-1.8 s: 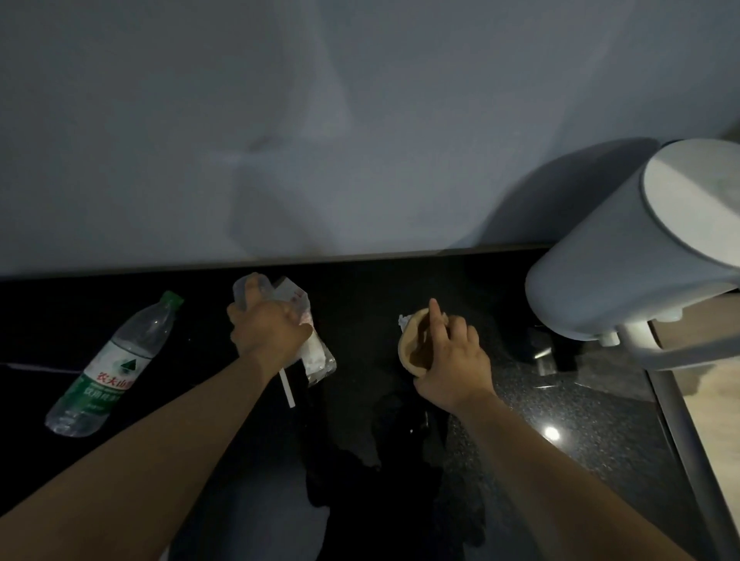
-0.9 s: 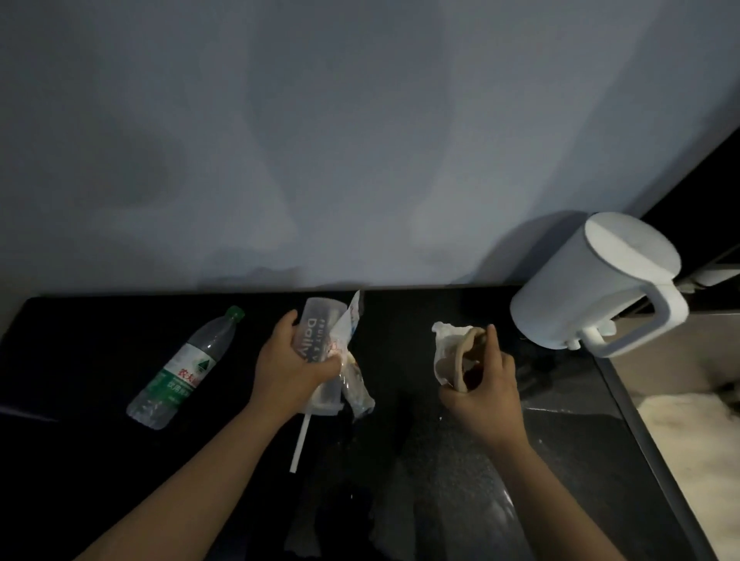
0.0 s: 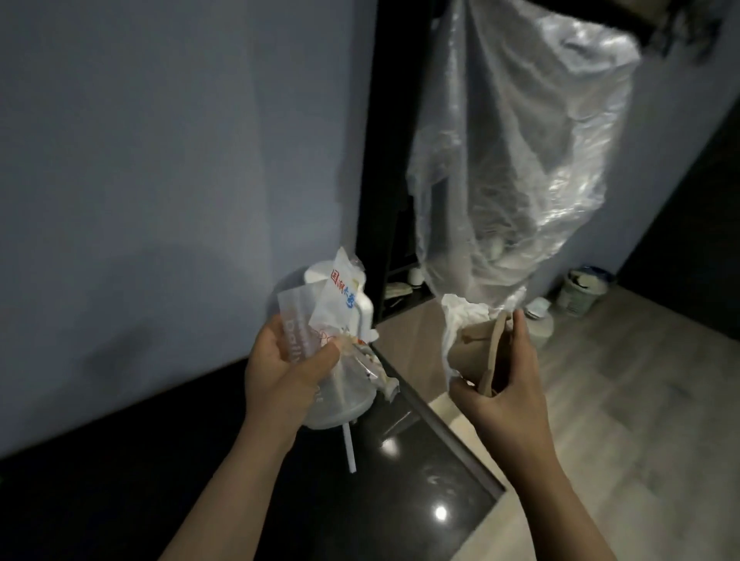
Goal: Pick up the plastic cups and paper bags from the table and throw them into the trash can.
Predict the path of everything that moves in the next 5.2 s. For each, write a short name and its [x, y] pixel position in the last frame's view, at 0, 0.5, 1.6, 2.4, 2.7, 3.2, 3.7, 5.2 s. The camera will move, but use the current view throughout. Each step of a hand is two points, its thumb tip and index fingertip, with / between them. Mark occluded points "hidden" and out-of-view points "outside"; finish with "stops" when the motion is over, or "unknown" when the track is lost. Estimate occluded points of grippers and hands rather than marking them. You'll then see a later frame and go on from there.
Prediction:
clear plastic cup with straw and wrapper: [328, 356] outside outside outside outside outside [716, 199] [615, 242]
brown paper holder with white tissue: [478, 347] outside outside outside outside outside outside [640, 241]
left hand: [342, 345]/[312, 314] outside/[730, 337] outside outside outside outside [712, 203]/[704, 194] [616, 242]/[604, 242]
right hand: [446, 383]/[508, 302] outside outside outside outside outside outside [640, 243]/[637, 241]

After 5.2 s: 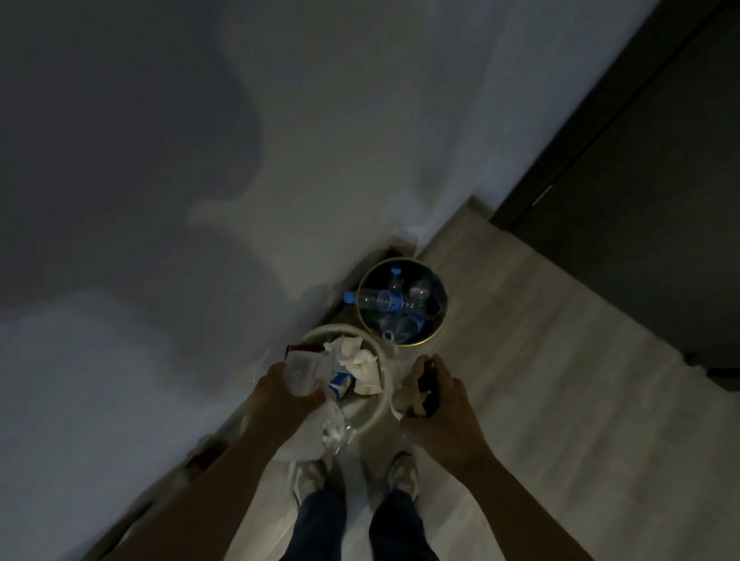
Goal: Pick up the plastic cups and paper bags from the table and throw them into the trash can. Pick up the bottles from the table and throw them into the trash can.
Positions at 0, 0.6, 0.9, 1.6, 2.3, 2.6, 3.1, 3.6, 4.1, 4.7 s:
clear plastic cup with straw and wrapper: [310, 396] [321, 377] [313, 382] [301, 374] [301, 374] hidden hidden hidden hidden hidden
brown paper holder with white tissue: [416, 389] [366, 376] [357, 376] [345, 378] hidden hidden hidden hidden hidden hidden
left hand: [325, 385]/[293, 365] [330, 366]/[311, 360] [325, 357]/[314, 360] [297, 367]/[295, 351] unknown
right hand: [404, 423]/[411, 377] [354, 395]/[380, 355] [336, 392]/[371, 358] [346, 387]/[365, 365] unknown

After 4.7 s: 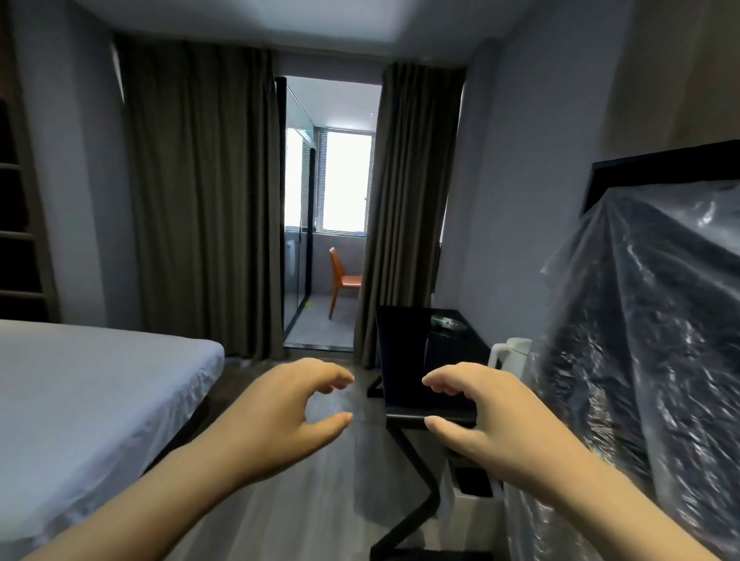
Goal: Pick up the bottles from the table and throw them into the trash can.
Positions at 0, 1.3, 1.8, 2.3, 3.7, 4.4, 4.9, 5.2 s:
water bottle with green cap and label: [447, 324] [447, 324] [447, 324] [447, 324] [447, 324] [437, 321] [412, 294] [385, 292]
left hand: [354, 418]/[360, 378] [332, 276]/[336, 269] [339, 268]/[343, 264] [362, 266]/[365, 263] [409, 282]/[413, 282] [418, 290]/[422, 290] [411, 273]/[416, 273] [399, 273]/[404, 272]
right hand: [423, 417]/[416, 378] [351, 279]/[354, 272] [354, 273]/[359, 268] [377, 272]/[381, 269] [434, 310]/[439, 310] [432, 302]/[437, 305] [412, 270]/[415, 279] [390, 268]/[392, 278]

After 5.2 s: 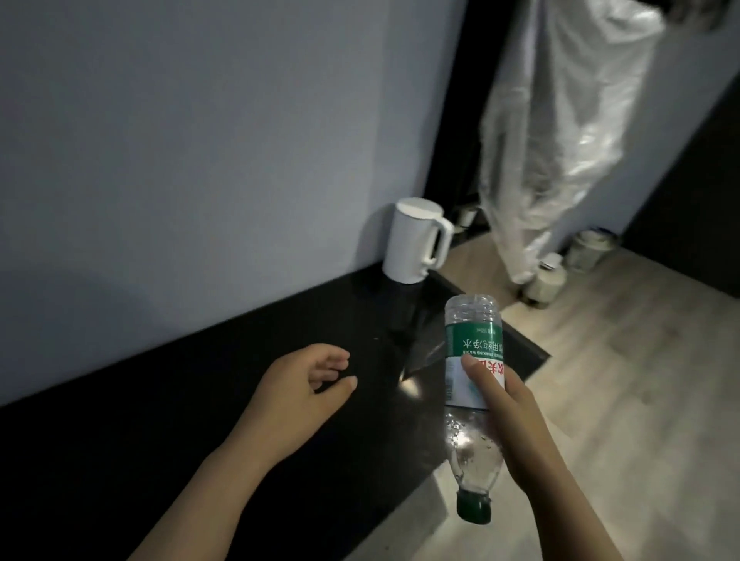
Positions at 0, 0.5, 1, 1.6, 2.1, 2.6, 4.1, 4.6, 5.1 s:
water bottle with green cap and label: [474, 399] outside outside outside outside outside [733, 173] [730, 174] [721, 172]
left hand: [358, 380]/[356, 351] [691, 363]/[692, 345] outside outside outside [725, 191]/[726, 186] [695, 158]/[693, 156] [694, 160]/[696, 157] [698, 158]/[700, 154]
right hand: [460, 360]/[460, 362] outside outside outside outside outside [734, 159]/[736, 161] [733, 160]/[734, 163] [724, 158]/[724, 160]

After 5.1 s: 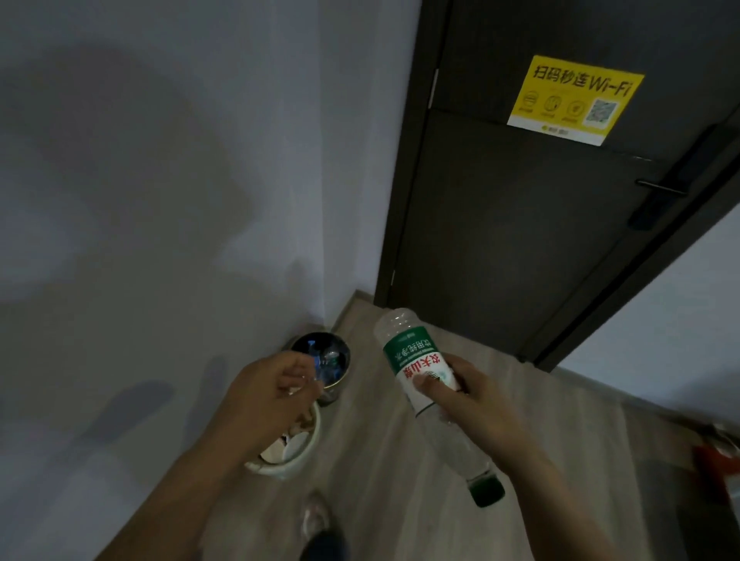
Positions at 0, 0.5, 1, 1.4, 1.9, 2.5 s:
water bottle with green cap and label: [435, 399] [381, 286] [353, 286] [358, 276] [358, 309] [334, 336]
left hand: [321, 387]/[320, 368] [307, 271]/[304, 261] [285, 286]/[283, 279] [305, 286]/[303, 281] [311, 313]/[309, 312] [301, 359]/[298, 358]
right hand: [419, 374]/[426, 354] [363, 277]/[376, 270] [337, 272]/[350, 289] [345, 260]/[355, 277] [351, 306]/[362, 311] [328, 335]/[337, 331]

